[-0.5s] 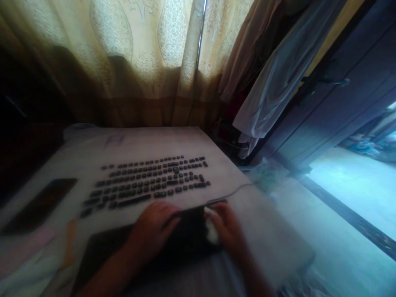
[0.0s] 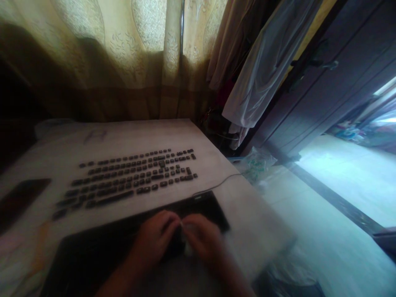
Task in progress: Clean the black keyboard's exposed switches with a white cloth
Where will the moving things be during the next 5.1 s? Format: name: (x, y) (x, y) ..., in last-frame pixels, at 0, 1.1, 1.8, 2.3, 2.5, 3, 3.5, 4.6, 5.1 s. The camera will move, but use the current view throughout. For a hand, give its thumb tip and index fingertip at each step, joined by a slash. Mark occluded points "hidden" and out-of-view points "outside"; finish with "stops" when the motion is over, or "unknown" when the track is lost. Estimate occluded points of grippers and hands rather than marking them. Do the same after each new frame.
white cleaning cloth: (188, 243) (162, 265) outside outside outside outside (93, 293) (109, 277) (113, 296)
small metal tool: hidden hidden hidden hidden hidden (112, 257) (111, 253) (122, 243) hidden
left hand: (178, 221)/(180, 227) (161, 247)/(167, 245) (65, 276)/(79, 266) (58, 274)/(75, 268) (61, 272)/(76, 265) (87, 261)/(98, 253) (90, 260)/(96, 257) (106, 255)/(114, 249) (114, 257)/(123, 248)
right hand: (186, 228)/(182, 226) (164, 242)/(165, 243) (104, 250)/(104, 245) (112, 240)/(106, 246) (109, 249)/(103, 245) (115, 262)/(109, 258) (120, 261)/(110, 257) (121, 273)/(118, 246) (116, 274)/(114, 279)

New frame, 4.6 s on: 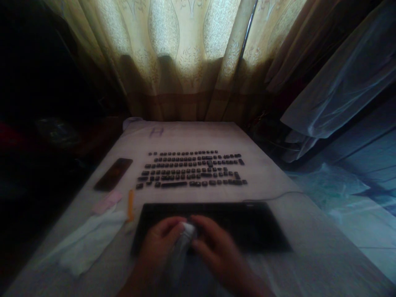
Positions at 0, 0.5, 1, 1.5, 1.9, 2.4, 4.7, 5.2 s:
white cleaning cloth: (184, 243) (188, 259) (189, 256) (191, 255) (194, 245) (193, 269) (275, 241) (274, 238)
left hand: (184, 225)/(182, 223) (188, 229)/(186, 225) (189, 231)/(190, 231) (194, 228)/(186, 234) (198, 227)/(192, 230) (200, 231)/(201, 234) unknown
right hand: (193, 243)/(187, 222) (192, 242)/(186, 246) (198, 240)/(190, 238) (199, 253)/(191, 231) (204, 241)/(192, 243) (206, 237)/(197, 258) (280, 212)/(274, 215) (276, 214)/(271, 214)

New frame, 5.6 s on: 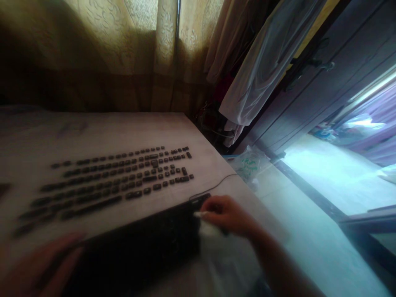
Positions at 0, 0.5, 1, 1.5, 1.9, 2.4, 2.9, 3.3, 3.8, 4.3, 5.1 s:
white cleaning cloth: (211, 234) (150, 268) (123, 288) outside (107, 288) (117, 290) outside outside outside (116, 285) outside
right hand: (201, 215)/(198, 218) (152, 223)/(152, 233) (131, 261)/(131, 253) (135, 286)/(135, 293) (102, 296)/(106, 291) (120, 267)/(121, 268) outside (115, 289)/(114, 295) (126, 267)/(133, 251) (126, 274)/(129, 287) (116, 291)/outside

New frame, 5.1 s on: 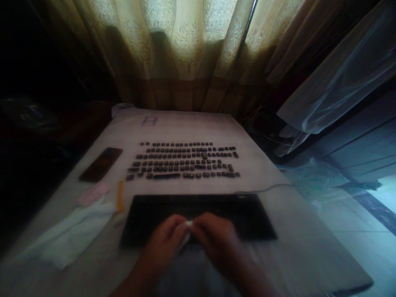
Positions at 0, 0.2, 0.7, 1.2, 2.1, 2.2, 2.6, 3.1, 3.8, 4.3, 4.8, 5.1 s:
white cleaning cloth: (187, 231) (186, 235) (184, 239) (185, 234) (186, 232) (186, 234) (189, 235) (183, 234) (182, 227) (183, 225) (186, 226) (187, 227)
left hand: (190, 223)/(188, 232) (189, 223)/(187, 232) (190, 224)/(182, 243) (190, 234)/(189, 246) (184, 220)/(187, 227) (186, 221)/(187, 226) (193, 229)/(193, 224) (192, 231)/(189, 234) (187, 223)/(184, 226) (189, 223)/(186, 224) (188, 224)/(189, 224) (189, 226)/(191, 225)
right hand: (191, 225)/(190, 234) (189, 226)/(191, 234) (191, 230)/(190, 238) (193, 236)/(186, 235) (195, 227)/(193, 230) (196, 228)/(192, 227) (197, 228)/(195, 227) (200, 232)/(192, 232) (200, 226)/(194, 228) (198, 233)/(190, 221) (197, 236)/(189, 220) (196, 234)/(191, 215)

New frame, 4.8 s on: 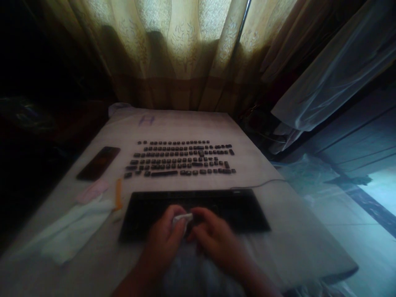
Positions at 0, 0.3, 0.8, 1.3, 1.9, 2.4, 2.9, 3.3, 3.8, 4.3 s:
white cleaning cloth: (183, 219) (184, 220) (188, 223) (184, 226) (189, 225) (192, 231) (196, 242) (203, 253) (198, 239) (194, 225)
small metal tool: (195, 217) (195, 215) hidden hidden (196, 216) (195, 214) (201, 223) hidden hidden hidden
left hand: (184, 217)/(186, 217) (186, 218)/(188, 218) (188, 227)/(193, 225) (188, 216)/(191, 215) (194, 214)/(196, 212) (194, 209)/(196, 208) (198, 212)/(200, 207) (196, 217)/(197, 209) (195, 219)/(197, 213) (202, 230)/(194, 207)
right hand: (194, 228)/(186, 214) (193, 226)/(188, 209) (195, 226)/(188, 222) (194, 225)/(188, 218) (197, 222)/(191, 213) (193, 232)/(190, 215) (199, 219)/(196, 228) (197, 219)/(185, 224) (194, 232)/(187, 221) (197, 229)/(187, 217)

